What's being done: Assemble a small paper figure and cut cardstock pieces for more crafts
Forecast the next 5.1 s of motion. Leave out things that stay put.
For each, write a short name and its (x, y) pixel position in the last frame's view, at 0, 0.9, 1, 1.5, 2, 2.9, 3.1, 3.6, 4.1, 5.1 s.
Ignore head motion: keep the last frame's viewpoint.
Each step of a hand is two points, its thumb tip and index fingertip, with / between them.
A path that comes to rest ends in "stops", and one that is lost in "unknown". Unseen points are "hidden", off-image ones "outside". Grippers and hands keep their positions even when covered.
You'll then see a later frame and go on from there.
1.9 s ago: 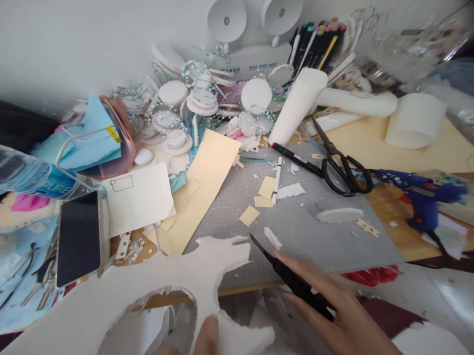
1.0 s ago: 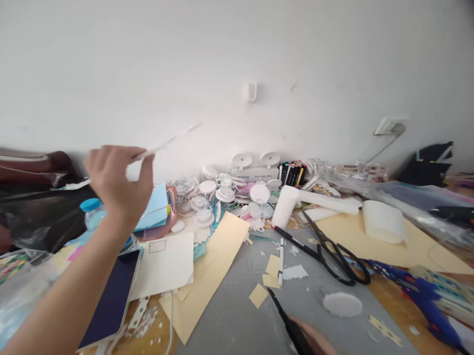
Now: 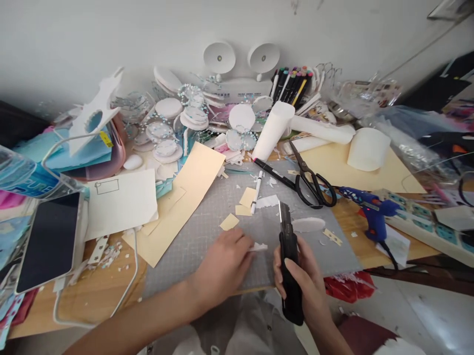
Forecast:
black utility knife: (290, 262) (239, 246) (243, 241) (245, 246) (262, 261) (260, 284) (254, 285) (238, 278) (236, 275) (261, 278)
small white foam piece: (258, 248) (214, 257) (215, 250) (220, 261) (209, 255) (216, 250) (215, 249) (216, 247) (215, 247) (210, 243)
left hand: (252, 252)/(251, 256) (201, 260)/(205, 257) (194, 261)/(203, 258) (206, 272)/(208, 263) (189, 261)/(198, 263) (207, 253)/(209, 250) (205, 251)/(209, 249) (205, 251)/(210, 247) (205, 251)/(211, 247) (203, 246)/(206, 246)
right hand: (287, 255)/(286, 236) (213, 253)/(223, 224) (218, 245)/(230, 221) (219, 254)/(230, 225) (244, 254)/(243, 235) (252, 294)/(247, 255) (246, 294)/(243, 252) (240, 296)/(230, 256) (238, 294)/(227, 254) (253, 285)/(245, 248)

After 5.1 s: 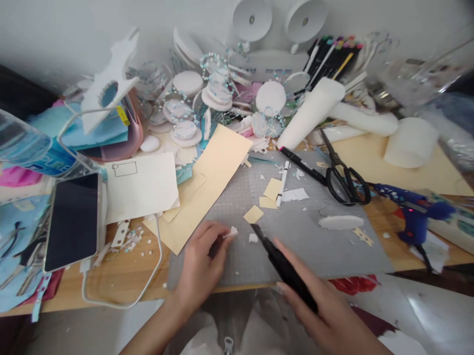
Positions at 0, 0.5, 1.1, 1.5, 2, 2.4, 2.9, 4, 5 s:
black utility knife: (287, 270) (309, 209) (223, 162) (230, 166) stops
small white foam piece: (232, 232) (223, 245) (220, 271) (236, 223) hidden hidden hidden hidden (242, 239)
small yellow cardstock rectangle: (253, 214) (253, 214) (253, 214) (253, 214) (250, 219) (245, 226) (243, 243) (242, 240) (236, 240)
small yellow cardstock rectangle: (268, 203) (268, 203) (268, 203) (264, 201) (269, 218) (267, 235) (263, 235) (261, 240) (257, 241)
left hand: (229, 235)/(232, 236) (227, 253)/(225, 250) (220, 279)/(225, 277) (237, 251)/(254, 240) (249, 248)/(260, 244) (239, 267)/(245, 266) (231, 268)/(238, 268) (234, 267)/(241, 274) (234, 264)/(241, 245)
right hand: (285, 279)/(276, 241) (299, 208)/(287, 201) (240, 162)/(221, 157) (272, 223)/(258, 213) (282, 254)/(267, 230) (278, 277)/(264, 248) (278, 276)/(263, 250) (270, 270)/(257, 253) (248, 241)/(239, 235)

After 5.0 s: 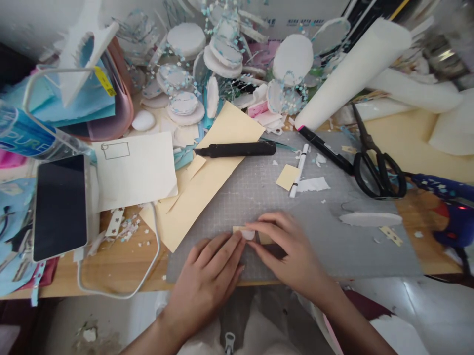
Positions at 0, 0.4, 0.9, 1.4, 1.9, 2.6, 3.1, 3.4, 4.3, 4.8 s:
small white foam piece: (248, 234) (248, 233) (248, 233) hidden hidden hidden (245, 236) (248, 240) (245, 271) (247, 267)
small yellow cardstock rectangle: (241, 234) (244, 234) (244, 235) (241, 239) (240, 238) (243, 241) (245, 243) (243, 243) (247, 276) (248, 270)
small yellow cardstock rectangle: (266, 238) (270, 235) (267, 234) (246, 235) (246, 233) (244, 232) (246, 233) (249, 238) (247, 267) (249, 265)
left hand: (239, 261)/(247, 240) (239, 259)/(248, 240) (240, 261)/(247, 242) (233, 268)/(245, 251) (230, 264)/(240, 244) (232, 264)/(244, 246) (231, 265)/(244, 247) (228, 259)/(229, 235) (252, 286)/(262, 283) (246, 276)/(253, 268)
right hand: (256, 236)/(245, 229) (274, 239)/(267, 226) (281, 239)/(287, 243) (257, 233)/(256, 235) (256, 232)/(251, 229) (253, 238)/(249, 243) (250, 237)/(251, 243) (253, 244)/(254, 246) (264, 278)/(268, 286) (261, 274)/(263, 278)

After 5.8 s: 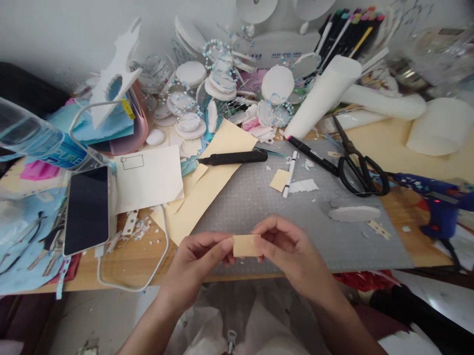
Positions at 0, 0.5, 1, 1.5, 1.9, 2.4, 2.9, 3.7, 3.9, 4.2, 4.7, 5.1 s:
small yellow cardstock rectangle: (246, 246) (246, 244) (240, 244) (243, 248) (244, 259) (242, 250) (245, 252) (241, 244) (244, 239) (247, 239) (243, 246) (243, 246)
left hand: (234, 241)/(238, 254) (237, 246)/(241, 242) (237, 243)/(237, 250) (237, 247)/(239, 247) (242, 253)/(241, 254) (238, 253)/(237, 247) (241, 251)/(239, 250) (238, 234)/(240, 227) (229, 237)/(233, 223) (236, 258)/(235, 233) (233, 257)/(232, 243) (232, 255)/(234, 239)
right hand: (253, 238)/(256, 240) (256, 238)/(259, 240) (247, 242)/(251, 248) (252, 245)/(264, 257) (248, 253)/(258, 265) (256, 251)/(259, 247) (256, 244)/(259, 243) (249, 246)/(249, 235) (253, 240)/(254, 232) (256, 241)/(257, 232) (250, 244)/(255, 238) (247, 245)/(254, 247)

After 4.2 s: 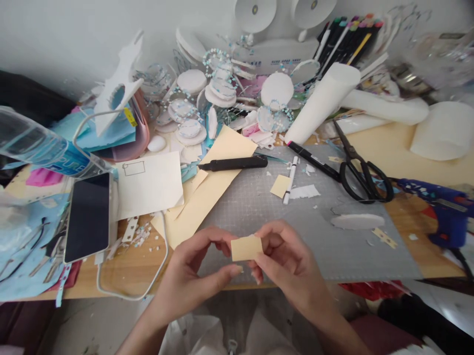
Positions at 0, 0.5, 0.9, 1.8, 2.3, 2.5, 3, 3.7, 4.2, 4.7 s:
small yellow cardstock rectangle: (247, 248) (243, 255) (242, 256) (241, 254) (242, 255) (241, 257) (241, 270) (238, 257) (240, 248) (241, 255)
small yellow cardstock rectangle: hidden (243, 240) (242, 244) (245, 267) (243, 242) (242, 243) (242, 253) hidden hidden hidden
left hand: (235, 267)/(235, 242) (233, 266)/(232, 252) (231, 265)/(233, 248) (237, 261)/(237, 238) (238, 260)/(238, 246) (239, 262)/(237, 248) (237, 269)/(237, 260) (235, 258)/(230, 242) (235, 245)/(231, 235) (235, 248)/(227, 273)
right hand: (255, 250)/(257, 241) (249, 253)/(255, 247) (246, 255)/(254, 256) (246, 245)/(249, 249) (249, 246)/(251, 252) (249, 248)/(251, 253) (250, 260)/(251, 266) (248, 253)/(248, 255) (246, 241)/(253, 256) (246, 248)/(254, 263)

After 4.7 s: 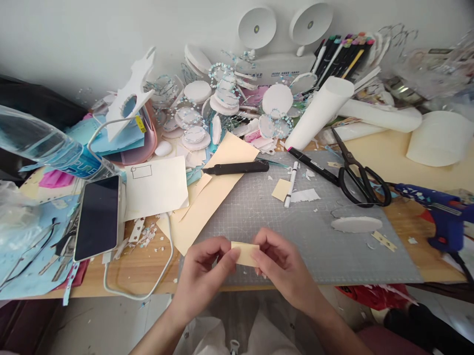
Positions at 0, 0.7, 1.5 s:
small yellow cardstock rectangle: (244, 254) (245, 254) (243, 243)
small yellow cardstock rectangle: hidden (245, 248) (245, 234)
left hand: (239, 247)/(231, 272) (235, 257)/(246, 253) (234, 238)/(234, 259)
right hand: (250, 247)/(256, 262) (257, 256)/(251, 256) (249, 252)/(246, 236)

